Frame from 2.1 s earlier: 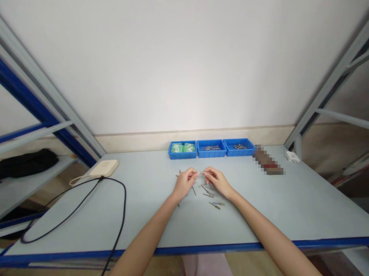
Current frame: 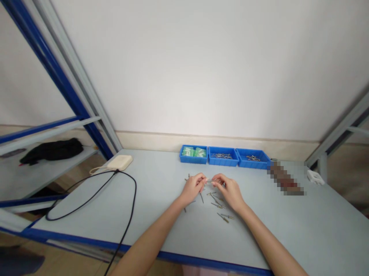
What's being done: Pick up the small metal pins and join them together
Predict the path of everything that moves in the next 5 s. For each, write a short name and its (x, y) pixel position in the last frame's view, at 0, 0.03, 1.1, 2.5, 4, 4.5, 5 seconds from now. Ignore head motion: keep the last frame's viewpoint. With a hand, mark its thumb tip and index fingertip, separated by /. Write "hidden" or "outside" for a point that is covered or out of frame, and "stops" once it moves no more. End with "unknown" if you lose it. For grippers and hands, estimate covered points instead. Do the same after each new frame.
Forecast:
right hand: (213, 182)/(213, 183) (213, 181)/(213, 183) (213, 181)/(215, 190) (215, 180)/(215, 186) (213, 182)/(210, 184) (213, 183)/(212, 185) (213, 182)/(215, 189)

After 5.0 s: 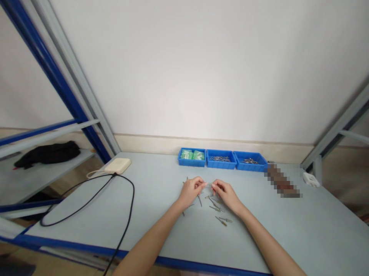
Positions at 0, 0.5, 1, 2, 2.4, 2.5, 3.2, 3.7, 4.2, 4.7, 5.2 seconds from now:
small metal pin: (209, 185) (207, 185) (207, 184) (207, 184) (207, 184) (207, 183) (252, 157) hidden hidden hidden hidden
left hand: (206, 183)/(203, 188) (204, 182)/(203, 188) (206, 182)/(201, 189) (205, 182)/(201, 186) (207, 181)/(202, 187) (207, 182)/(202, 187) (197, 171)/(197, 182) (199, 174)/(200, 186) (202, 178)/(202, 188) (208, 190)/(205, 189) (203, 183)/(201, 186)
right hand: (212, 184)/(213, 192) (211, 186)/(211, 193) (211, 185)/(211, 194) (208, 184)/(211, 192) (210, 184)/(210, 191) (210, 184)/(210, 191) (250, 151)/(252, 160) (216, 198)/(215, 196) (213, 188)/(212, 189) (211, 188)/(210, 189) (206, 192)/(207, 190)

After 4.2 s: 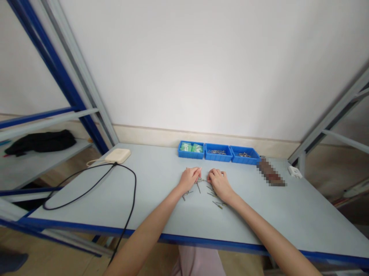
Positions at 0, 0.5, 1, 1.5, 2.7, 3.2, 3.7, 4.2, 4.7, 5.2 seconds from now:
small metal pin: hidden hidden (202, 181) (208, 178) (208, 173) (208, 173) (208, 174) (207, 174) (208, 177) (207, 177)
left hand: (201, 169)/(200, 178) (206, 179)/(203, 179) (201, 173)/(200, 176) (205, 180)/(203, 180) (204, 172)/(202, 179) stops
right hand: (210, 178)/(209, 179) (208, 178)/(207, 179) (204, 181)/(205, 180) (211, 176)/(210, 180) (211, 173)/(210, 179) (211, 172)/(211, 180) (210, 173)/(211, 182) (210, 174)/(211, 182) (209, 175)/(212, 186) (209, 177)/(210, 186)

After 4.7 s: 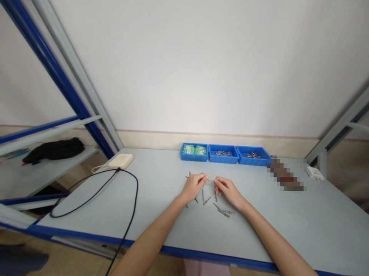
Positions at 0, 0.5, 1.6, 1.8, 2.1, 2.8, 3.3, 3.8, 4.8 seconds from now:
small metal pin: (212, 181) (211, 182) (253, 156) hidden hidden hidden hidden hidden hidden
small metal pin: (221, 193) (221, 193) (221, 193) (221, 193) (222, 190) (213, 178) stops
left hand: (208, 176)/(202, 186) (208, 176)/(203, 187) (205, 174)/(205, 184) (205, 173)/(206, 180) (205, 175)/(206, 178) (211, 179)/(208, 186) (207, 174)/(205, 182) (209, 177)/(206, 185) (210, 176)/(205, 186)
right hand: (213, 180)/(217, 191) (213, 181)/(215, 192) (251, 160)/(254, 166) (229, 189)/(229, 185) (223, 190)/(224, 191) (216, 179)/(215, 178) (215, 176)/(214, 184) (214, 178)/(215, 181) (215, 176)/(217, 185)

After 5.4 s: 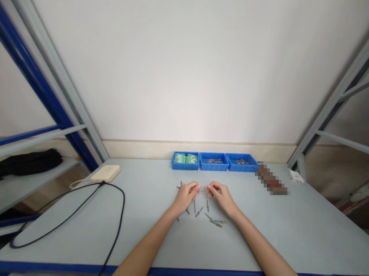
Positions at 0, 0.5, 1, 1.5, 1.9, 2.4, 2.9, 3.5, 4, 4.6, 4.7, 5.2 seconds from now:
small metal pin: (204, 187) (204, 187) (215, 178) hidden hidden hidden hidden hidden hidden hidden hidden hidden
small metal pin: (208, 205) (208, 205) (208, 205) (208, 205) (208, 203) (203, 189) stops
left hand: (201, 185)/(196, 196) (200, 186)/(198, 194) (194, 179)/(192, 192) (193, 178)/(192, 191) (193, 179)/(192, 192) (201, 188)/(199, 195) (200, 187)/(199, 194) stops
right hand: (207, 185)/(208, 193) (206, 187)/(208, 195) (217, 173)/(217, 182) (229, 177)/(226, 173) (206, 205)/(207, 205) (205, 188)/(204, 190) (208, 186)/(210, 195) (208, 186)/(212, 196) (208, 186)/(211, 194) (208, 188)/(209, 193) stops

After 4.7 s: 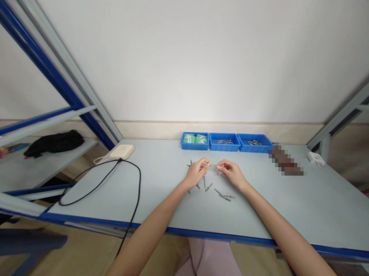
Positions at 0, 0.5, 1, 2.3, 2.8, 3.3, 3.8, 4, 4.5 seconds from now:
small metal pin: (209, 187) (209, 187) (209, 187) (209, 187) (210, 168) (213, 168) stops
left hand: (210, 164)/(208, 170) (209, 164)/(208, 170) (211, 165)/(207, 172) (201, 157)/(203, 168) (208, 163)/(206, 172) (210, 166)/(208, 173) (209, 165)/(206, 172) stops

